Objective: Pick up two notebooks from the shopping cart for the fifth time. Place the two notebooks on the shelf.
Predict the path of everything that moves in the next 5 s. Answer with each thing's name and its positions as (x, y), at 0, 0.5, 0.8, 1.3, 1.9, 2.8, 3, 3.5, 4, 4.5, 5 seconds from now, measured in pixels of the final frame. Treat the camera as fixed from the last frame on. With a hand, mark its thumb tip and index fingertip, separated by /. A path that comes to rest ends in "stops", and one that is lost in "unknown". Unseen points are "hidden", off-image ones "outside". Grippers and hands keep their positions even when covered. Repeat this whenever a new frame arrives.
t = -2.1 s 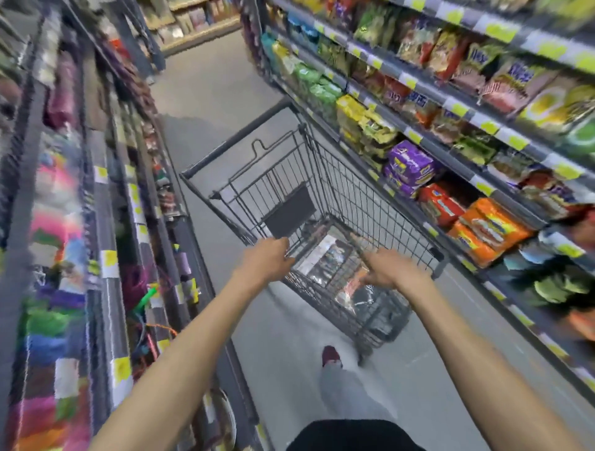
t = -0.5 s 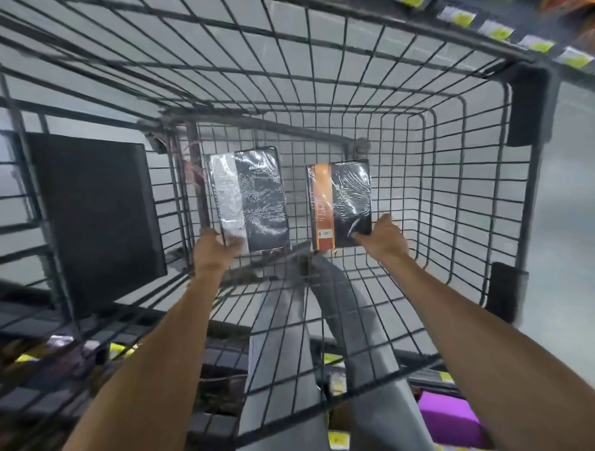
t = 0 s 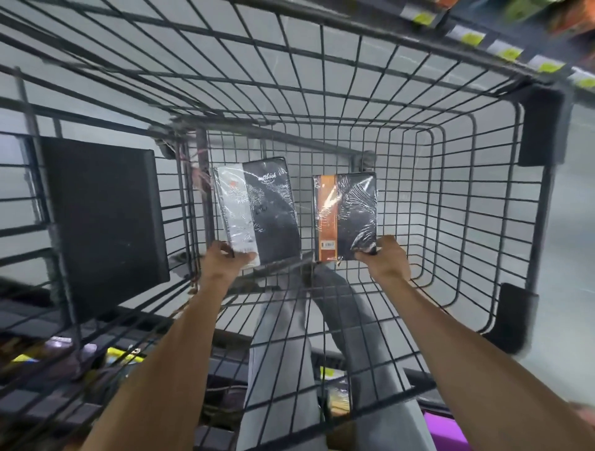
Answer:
black notebook with white band: (258, 212) (255, 223) (251, 246) (199, 256) hidden hidden hidden hidden outside outside outside
black notebook with orange band: (345, 217) (347, 217) (360, 216) (470, 214) hidden hidden hidden hidden outside outside outside
left hand: (256, 254)/(232, 250) (243, 276)/(234, 267) (233, 281)/(218, 270) outside/(78, 327) unknown
right hand: (356, 253)/(377, 247) (367, 262)/(374, 254) (372, 242)/(388, 241) (552, 364)/(570, 304) unknown

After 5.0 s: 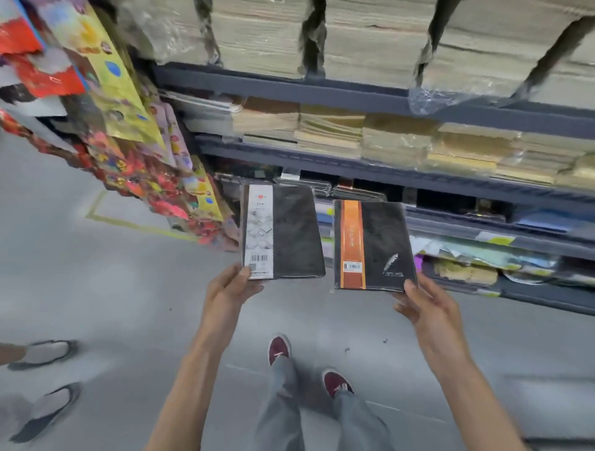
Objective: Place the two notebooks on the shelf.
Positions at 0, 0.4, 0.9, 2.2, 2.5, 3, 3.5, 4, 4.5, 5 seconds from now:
black notebook with white band: (282, 232) (286, 214) (297, 202) (301, 184) (299, 184) (302, 185) (303, 179) (302, 176) stops
black notebook with orange band: (374, 245) (364, 230) (363, 211) (356, 194) (355, 195) (357, 192) (361, 185) stops
left hand: (248, 272)/(259, 265) (248, 241)/(258, 238) (263, 224)/(273, 217) (277, 193)/(270, 182) (279, 193)/(270, 182) (283, 191)/(274, 187) (285, 183)/(275, 180) (284, 180)/(276, 178) (284, 182)/(274, 174) (276, 194)/(269, 182)
right hand: (405, 286)/(403, 272) (381, 267)/(380, 260) (378, 241)/(380, 237) (363, 212)/(380, 208) (364, 210)/(380, 208) (365, 203)/(379, 205) (370, 195)/(385, 194) (370, 194)/(384, 193) (373, 194)/(390, 191) (319, 200)/(324, 197)

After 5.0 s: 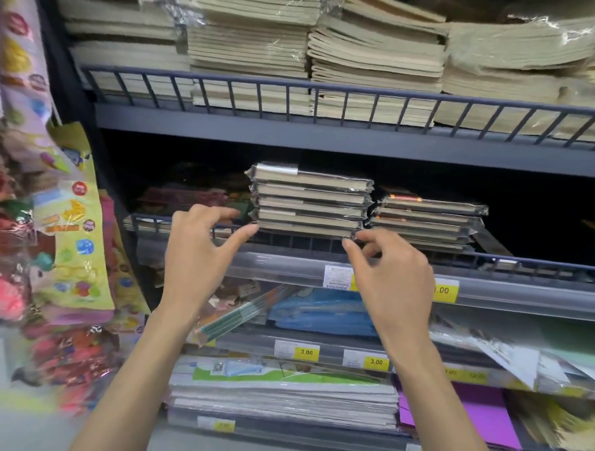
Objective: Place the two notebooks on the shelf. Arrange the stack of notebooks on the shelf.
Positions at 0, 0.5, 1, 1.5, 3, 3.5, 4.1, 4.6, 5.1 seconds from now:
black notebook with white band: (311, 176) (315, 176) (308, 180) (304, 186) (306, 184) stops
stack of white-banded black notebooks: (310, 208) (310, 208) (304, 208) (300, 221) stops
left hand: (254, 226)/(239, 213) (264, 223)/(254, 219) (261, 215)/(256, 217) (258, 223)/(251, 219) (259, 209)/(255, 210) (256, 209)/(253, 208) (258, 208)/(253, 206) (253, 192)/(250, 194) (256, 199)/(249, 200)
right hand: (348, 238)/(356, 235) (350, 230)/(362, 236) (343, 226)/(349, 236) (344, 229)/(348, 242) (340, 219)/(353, 211) (339, 220)/(348, 216) (342, 218)/(358, 209) (347, 199)/(355, 195) (345, 203)/(353, 206)

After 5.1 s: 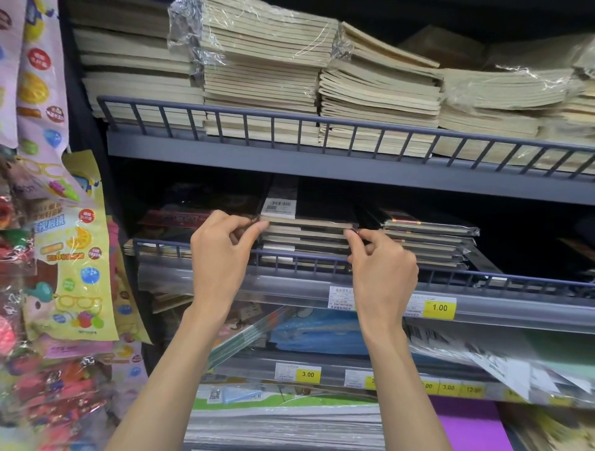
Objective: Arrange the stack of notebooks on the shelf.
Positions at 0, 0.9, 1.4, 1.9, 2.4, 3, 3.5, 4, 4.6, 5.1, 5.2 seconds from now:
black notebook with orange band: (425, 220) (425, 220) (421, 218) (418, 220) (419, 229) (415, 227) (419, 226) (420, 225) (414, 225) stops
stack of white-banded black notebooks: (306, 245) (319, 243) stops
stack of orange-banded black notebooks: (429, 249) (429, 249) (421, 247) (419, 248) (420, 261) (415, 260) (420, 262) (420, 262) (414, 262) stops
left hand: (262, 223)/(255, 224) (317, 242)/(315, 241) (382, 255)/(363, 244) (374, 249)/(368, 255) (376, 254)/(365, 253) (374, 250)/(368, 255) (384, 242)/(371, 244) (387, 243)/(377, 248) (383, 250)/(368, 248) (377, 248)/(367, 256) (373, 248)/(364, 257)
right hand: (349, 227)/(356, 229) (407, 248)/(411, 249) (460, 261)/(472, 258) (448, 255)/(451, 258) (455, 262)/(459, 258) (449, 256)/(452, 255) (457, 249)/(459, 243) (456, 248)/(458, 249) (452, 253)/(456, 254) (450, 256)/(447, 262) (446, 256)/(446, 262)

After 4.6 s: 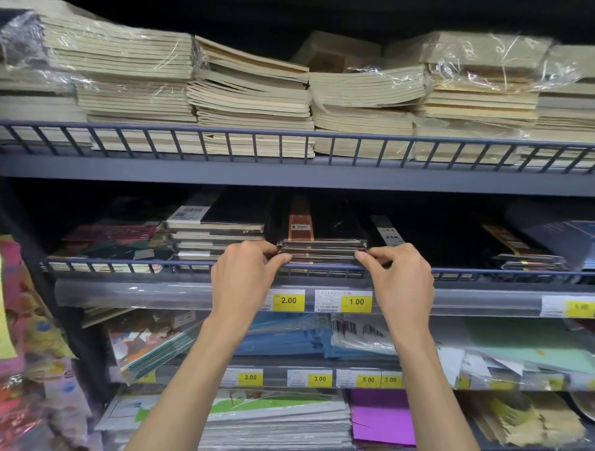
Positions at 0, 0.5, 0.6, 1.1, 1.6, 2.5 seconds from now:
stack of orange-banded black notebooks: (322, 259) (321, 258) (320, 257) (320, 259) (319, 259) (336, 255)
left hand: (292, 249)/(282, 248) (288, 248)/(282, 256) (285, 248)/(280, 257) (285, 241)/(278, 240) (283, 240)/(280, 241) (167, 228)/(163, 231)
right hand: (361, 247)/(369, 248) (360, 250)/(362, 257) (357, 250)/(361, 256) (359, 243)/(367, 239) (359, 243)/(368, 242) (255, 226)/(267, 227)

